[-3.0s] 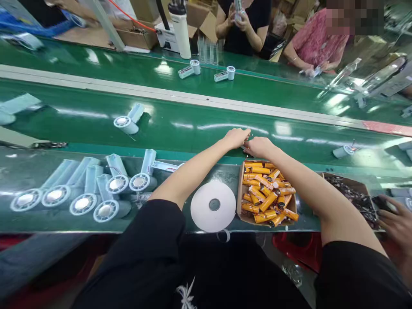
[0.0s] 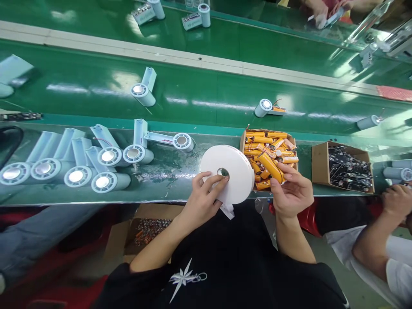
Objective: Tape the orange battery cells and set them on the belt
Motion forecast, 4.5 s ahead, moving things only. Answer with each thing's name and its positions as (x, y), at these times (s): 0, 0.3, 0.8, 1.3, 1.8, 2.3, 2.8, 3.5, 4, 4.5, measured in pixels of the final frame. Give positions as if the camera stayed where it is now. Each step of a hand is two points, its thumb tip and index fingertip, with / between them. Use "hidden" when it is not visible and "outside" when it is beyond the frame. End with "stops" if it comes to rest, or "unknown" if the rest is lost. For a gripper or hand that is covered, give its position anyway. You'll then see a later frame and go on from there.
white tape roll: (226, 174) (224, 171) (227, 164) (222, 182) (209, 185) stops
light blue fan housing: (177, 141) (177, 141) (177, 141) (177, 141) (177, 141) (222, 143) (232, 113) (238, 112) (240, 113) (243, 117)
orange battery cell: (271, 167) (260, 178) (277, 176) (299, 167) (314, 173) (315, 174) (322, 131) (246, 95) (244, 110) hidden
left hand: (215, 193)/(229, 175) (213, 188)/(229, 172) (219, 182)/(236, 173) (238, 204)/(230, 186) (188, 149)/(174, 137) (207, 157)/(210, 147) (218, 121)/(224, 119) (233, 108)/(235, 109) (237, 108)/(241, 104) (240, 109)/(244, 103)
right hand: (271, 179)/(284, 178) (258, 191)/(271, 186) (262, 177)/(266, 165) (297, 165)/(298, 157) (298, 172)/(317, 162) (296, 179)/(312, 169) (296, 146)/(320, 130) (244, 110)/(243, 97) (248, 119)/(243, 113) (243, 123)/(244, 117)

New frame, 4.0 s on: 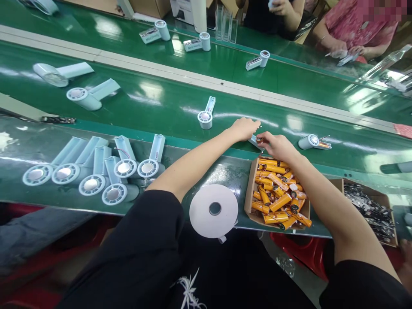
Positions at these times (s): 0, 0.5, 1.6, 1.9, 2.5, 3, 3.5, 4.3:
white tape roll: (214, 210) (214, 210) (211, 196) (211, 172) (169, 167) (230, 189) (235, 190) (236, 191)
light blue fan housing: (254, 139) (256, 144) (266, 144) stops
orange battery cell: (259, 141) hidden (277, 139) stops
orange battery cell: hidden hidden hidden hidden hidden (293, 181) (295, 201) (284, 205)
left hand: (250, 132)/(254, 129) (253, 134)/(258, 128) (203, 222)/(211, 201) (206, 194)/(210, 179) (204, 197)/(180, 170) (224, 207)/(231, 192) (219, 205)/(238, 193) (220, 205)/(242, 196)
right hand: (260, 144)/(256, 138) (255, 147)/(255, 140) (274, 228)/(265, 219) (222, 249)/(221, 260) (229, 255)/(233, 247) (289, 179)/(282, 171) (293, 210)/(294, 193) (282, 211)/(293, 199)

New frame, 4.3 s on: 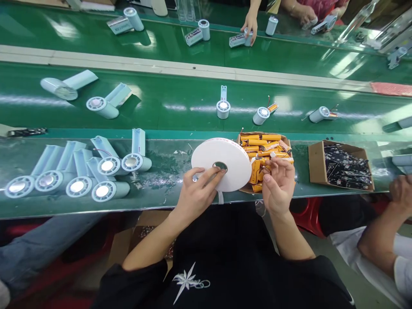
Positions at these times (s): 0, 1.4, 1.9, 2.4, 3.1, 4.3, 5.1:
white tape roll: (221, 166) (189, 164) (189, 164) (189, 164) (189, 164) (188, 163) (200, 164)
light blue fan housing: (223, 106) (232, 96) (241, 115) (246, 116) (248, 116) (263, 110) (263, 110)
orange battery cell: (267, 168) (297, 160) (302, 118) (254, 108) (253, 116) (274, 119) (274, 119)
left hand: (210, 183)/(227, 168) (247, 116)/(238, 103) (233, 117)/(237, 117) (244, 113)/(244, 113) (249, 108)/(250, 109) (196, 191)/(189, 169) unknown
right hand: (264, 174)/(274, 162) (293, 165)/(309, 149) (291, 132)/(312, 113) (251, 116)/(250, 108) (250, 123)/(249, 116) (229, 205)/(226, 175) (225, 218)/(229, 212)

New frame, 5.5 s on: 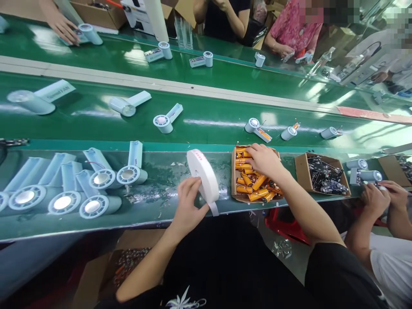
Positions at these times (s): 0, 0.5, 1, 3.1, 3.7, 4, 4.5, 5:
white tape roll: (203, 175) (211, 174) (212, 172) (192, 179) (192, 179) (192, 179) (192, 179) (187, 179)
light blue fan housing: (166, 121) (166, 121) (166, 121) (235, 131) (232, 128) (233, 128) (236, 122) (260, 123)
orange battery cell: hidden (247, 165) (240, 174) (290, 172) (238, 122) (237, 124) (248, 123) (269, 120)
left hand: (208, 196)/(204, 179) (201, 193)/(214, 178) (201, 189)/(219, 174) (221, 130)/(222, 134) (232, 122)/(232, 124) (235, 123)/(236, 124) (235, 116)/(236, 116) (186, 199)/(194, 186)
right hand: (249, 158)/(247, 153) (252, 161)/(247, 155) (241, 179)/(237, 169) (258, 180)/(265, 170) (234, 124)/(233, 116) (236, 133)/(237, 125) (239, 134)/(237, 128) (241, 204)/(239, 204)

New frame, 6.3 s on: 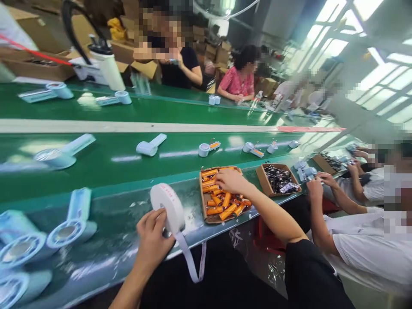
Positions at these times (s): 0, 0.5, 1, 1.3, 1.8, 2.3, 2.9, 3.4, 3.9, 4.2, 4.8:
white tape roll: (167, 209) (178, 204) (190, 203) (186, 202) (189, 203) (213, 245) (148, 218) stops
light blue fan housing: (149, 146) (149, 146) (149, 146) (149, 146) (149, 146) (149, 146) (149, 146) (149, 146) (149, 146) (189, 140) (198, 141)
orange battery cell: hidden (232, 171) (218, 193) (216, 202) (218, 195) (258, 170) (241, 184) (237, 188) (228, 208) (236, 190) (236, 193)
left hand: (172, 225)/(172, 211) (175, 224)/(179, 209) (180, 222)/(192, 207) (176, 222)/(189, 204) (185, 219)/(194, 205) (206, 255)/(209, 237) (196, 244)/(211, 223) unknown
right hand: (218, 182)/(216, 182) (234, 164)/(231, 156) (209, 208)/(213, 184) (204, 209)/(214, 190) (214, 203)/(211, 192) (256, 171)/(256, 167) (240, 185)/(247, 179) (234, 191)/(243, 182) (233, 191)/(240, 184) (234, 193)/(242, 185) (234, 197)/(236, 188)

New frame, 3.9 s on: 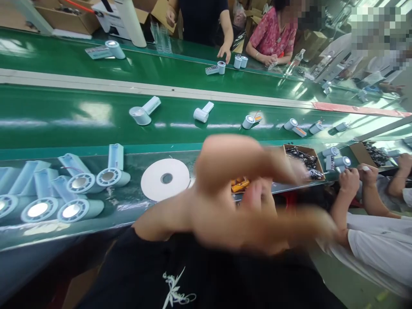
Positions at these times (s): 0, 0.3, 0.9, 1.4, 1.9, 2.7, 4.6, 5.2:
white tape roll: (166, 179) (166, 179) (166, 179) (166, 179) (166, 179) (166, 179) hidden (184, 169)
light blue fan housing: (203, 112) (209, 109) (218, 112) (232, 133) (238, 131) (241, 132) (251, 125) (251, 125)
orange battery cell: (241, 185) (253, 169) (261, 171) (259, 173) (252, 121) (244, 129) (260, 127) (260, 127)
left hand: (255, 150)/(252, 149) (217, 118)/(216, 120) (220, 119)/(215, 113) (225, 136)/(226, 135) (236, 127)/(235, 129) (241, 126)/(240, 127) unknown
right hand: (249, 170)/(257, 164) (250, 172)/(259, 165) (249, 175)/(253, 167) (247, 178)/(251, 168) (247, 128)/(249, 121) (243, 136)/(241, 131) (200, 226)/(205, 221) (242, 166)/(239, 160)

